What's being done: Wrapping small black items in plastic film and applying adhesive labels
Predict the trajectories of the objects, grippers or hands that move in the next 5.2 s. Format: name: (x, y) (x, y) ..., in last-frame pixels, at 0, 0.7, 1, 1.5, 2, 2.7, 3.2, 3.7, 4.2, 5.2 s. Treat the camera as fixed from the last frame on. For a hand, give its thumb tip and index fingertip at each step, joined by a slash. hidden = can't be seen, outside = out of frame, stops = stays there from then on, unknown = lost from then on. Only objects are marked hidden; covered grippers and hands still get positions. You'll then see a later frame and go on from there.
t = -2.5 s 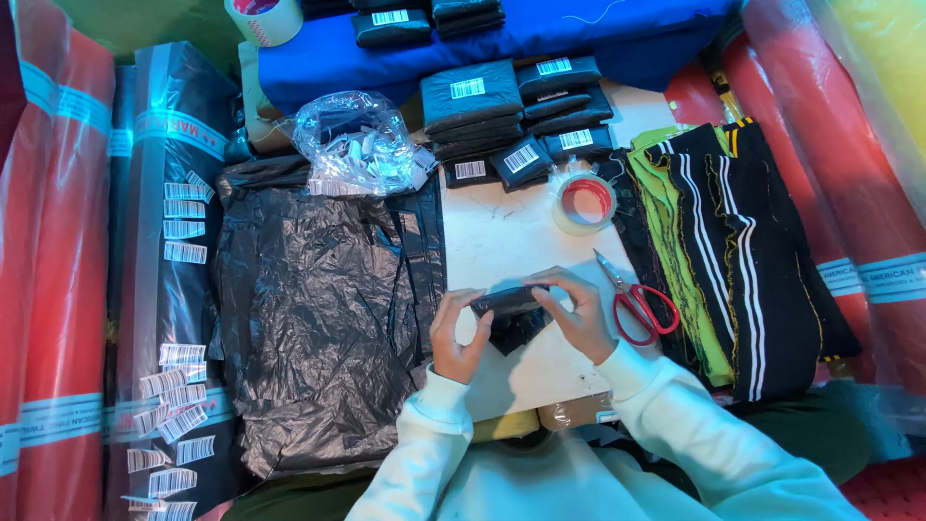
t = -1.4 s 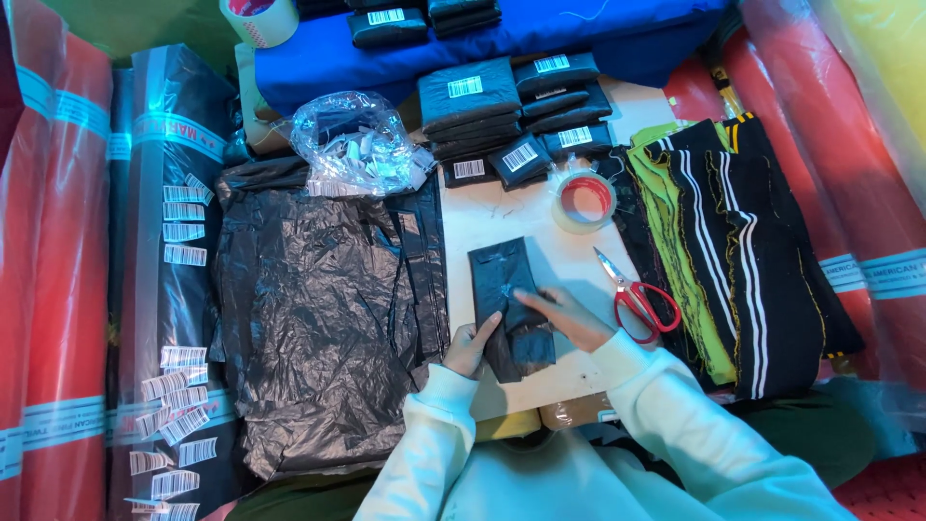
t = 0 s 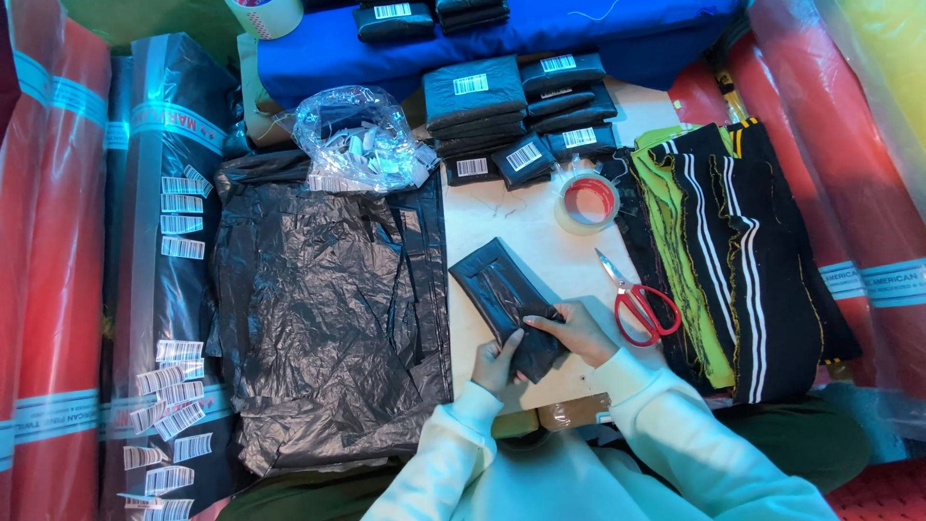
left hand: (521, 333)/(518, 357) (533, 316)/(533, 307) (539, 314)/(543, 304) (550, 321)/(552, 299) (545, 314)/(536, 301) stops
right hand: (515, 313)/(538, 337) (548, 302)/(565, 299) (563, 293)/(565, 271) (558, 292)/(558, 276) (555, 275)/(557, 272) (551, 309)/(561, 269) (561, 303)/(568, 275) (560, 304)/(555, 309) (559, 293)/(568, 287) (564, 293)/(565, 279)

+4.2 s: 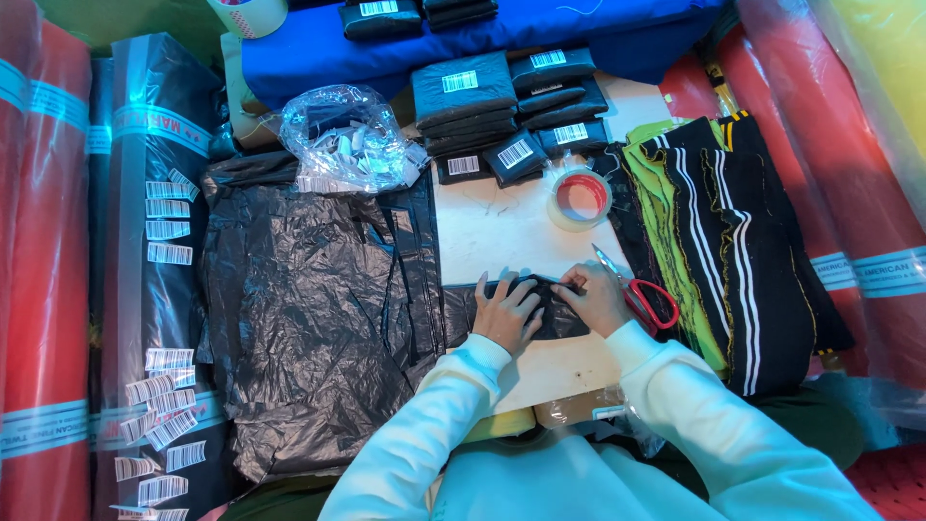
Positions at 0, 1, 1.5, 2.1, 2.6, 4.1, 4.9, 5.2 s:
right hand: (554, 290)/(562, 284) (558, 290)/(560, 275) (552, 307)/(557, 314) (553, 310)/(542, 285) (554, 346)/(565, 299) (582, 333)/(580, 307) (573, 327)/(575, 323) (565, 310)/(572, 312)

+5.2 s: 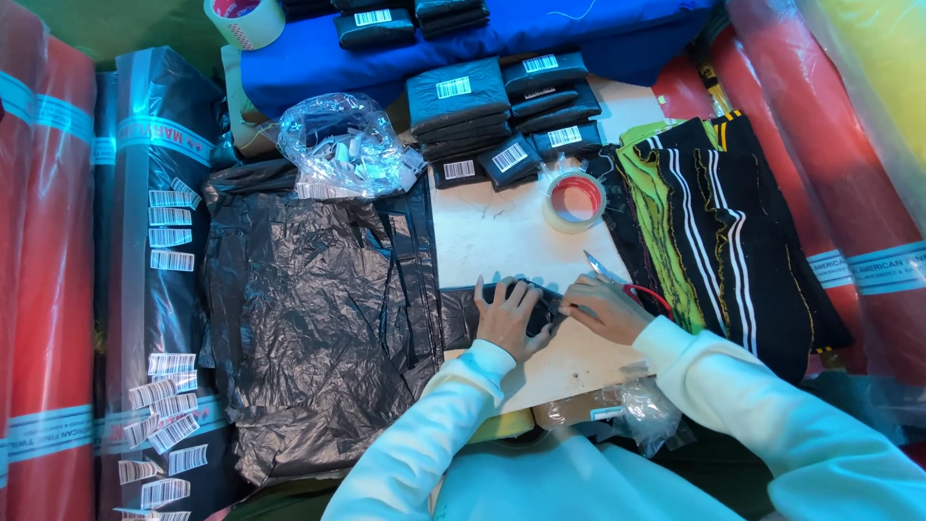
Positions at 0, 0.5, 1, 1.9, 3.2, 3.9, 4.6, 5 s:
black item wrapped in black plastic film: (501, 314) (497, 312) (497, 313) (498, 313) (488, 271) (487, 258) stops
left hand: (544, 324)/(536, 299) (535, 319)/(529, 315) (536, 318)/(528, 313) (539, 312)/(541, 296) (533, 326)/(536, 315) (500, 322)/(501, 318) (497, 321)/(495, 320) (501, 321)/(493, 322)
right hand: (562, 310)/(569, 313) (549, 295)/(544, 293) (547, 295)/(543, 287) (567, 304)/(571, 298) (547, 309)/(535, 306) (534, 323)/(516, 310) (512, 322)/(511, 320) (512, 318)/(520, 321)

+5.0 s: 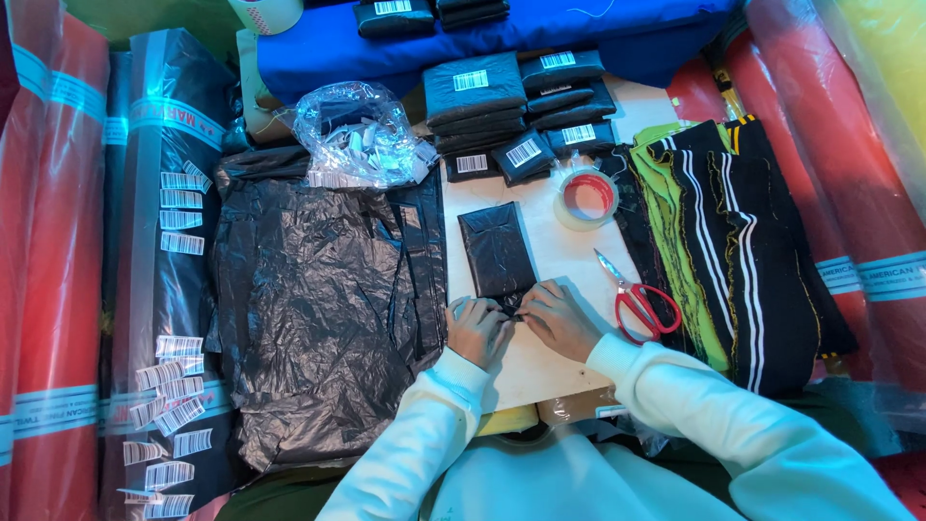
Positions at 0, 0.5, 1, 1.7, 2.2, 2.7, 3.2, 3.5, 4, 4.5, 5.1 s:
left hand: (510, 319)/(502, 320) (504, 313)/(496, 317) (504, 312)/(502, 311) (500, 314)/(499, 311) (499, 313)/(497, 315) (502, 316)/(500, 318) (502, 293)/(501, 295) (497, 284)/(492, 283) (496, 285)/(497, 276) (485, 267)/(492, 268) (495, 278)/(490, 277)
right hand: (522, 317)/(528, 320) (519, 308)/(526, 313) (515, 299)/(523, 302) (522, 304)/(528, 309) (516, 317)/(516, 313) (520, 318)/(517, 306) (518, 297)/(525, 297) (519, 287)/(525, 291) (517, 281)/(519, 278) (514, 273)/(519, 273) (514, 270)/(521, 271)

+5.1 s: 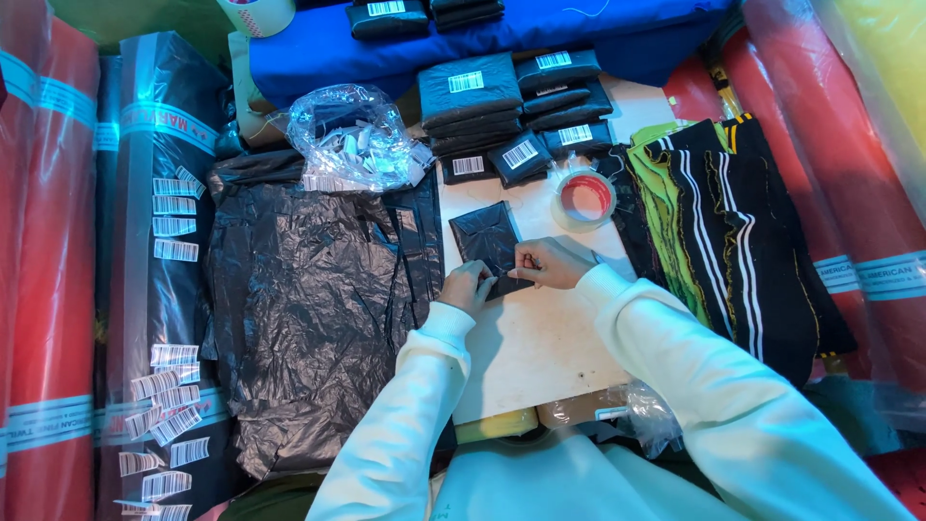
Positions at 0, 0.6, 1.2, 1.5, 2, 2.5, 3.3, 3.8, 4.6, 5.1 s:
black item wrapped in black plastic film: (489, 250) (491, 250) (492, 250) (491, 254) (512, 286) stops
left hand: (493, 279)/(488, 278) (543, 322)/(517, 288) (544, 321)/(516, 284) (529, 330)/(501, 292) (482, 370)/(488, 318) (480, 370)/(490, 318) (479, 368)/(490, 321) (483, 365)/(489, 321) (487, 352)/(492, 318) (487, 348)/(494, 317)
right hand: (512, 272)/(519, 273) (514, 270)/(521, 271) (500, 216)/(484, 206) (493, 234)/(486, 218) (518, 312)/(510, 269) (494, 333)/(473, 286) (491, 338)/(454, 285) (489, 345)/(454, 274) (478, 280)/(468, 287) (491, 250)/(473, 253)

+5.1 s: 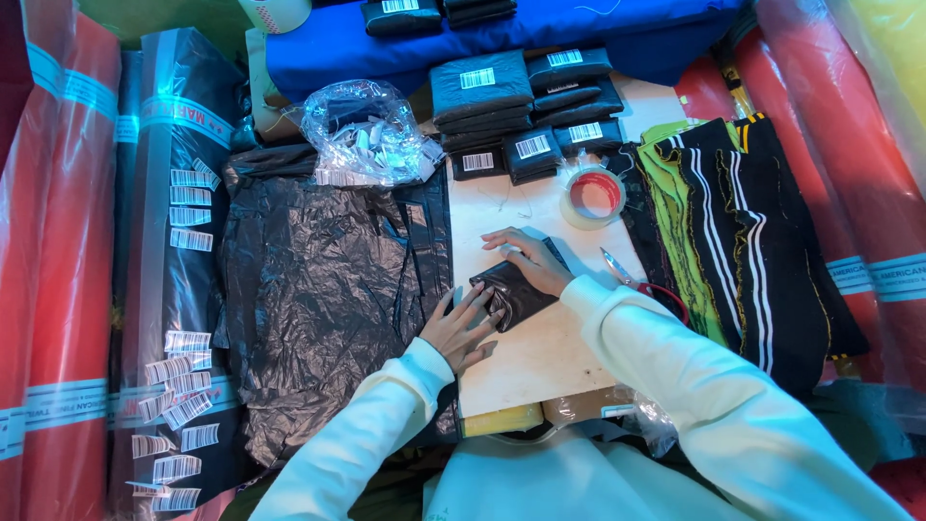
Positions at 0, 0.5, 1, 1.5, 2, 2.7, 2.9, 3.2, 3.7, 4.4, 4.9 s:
small piece of clear tape: hidden hidden hidden hidden (574, 169) (551, 218) (542, 233) (523, 255) (504, 261) (507, 271) (496, 280)
right hand: (501, 245)/(483, 248) (507, 269)/(494, 267) (634, 319)/(644, 297) (601, 245)/(608, 242) (561, 190)/(571, 182) (547, 220)/(555, 210) (541, 241)/(545, 225) (530, 257)/(529, 244) (510, 270)/(503, 254) (515, 266)/(512, 265) (510, 281)/(479, 257)

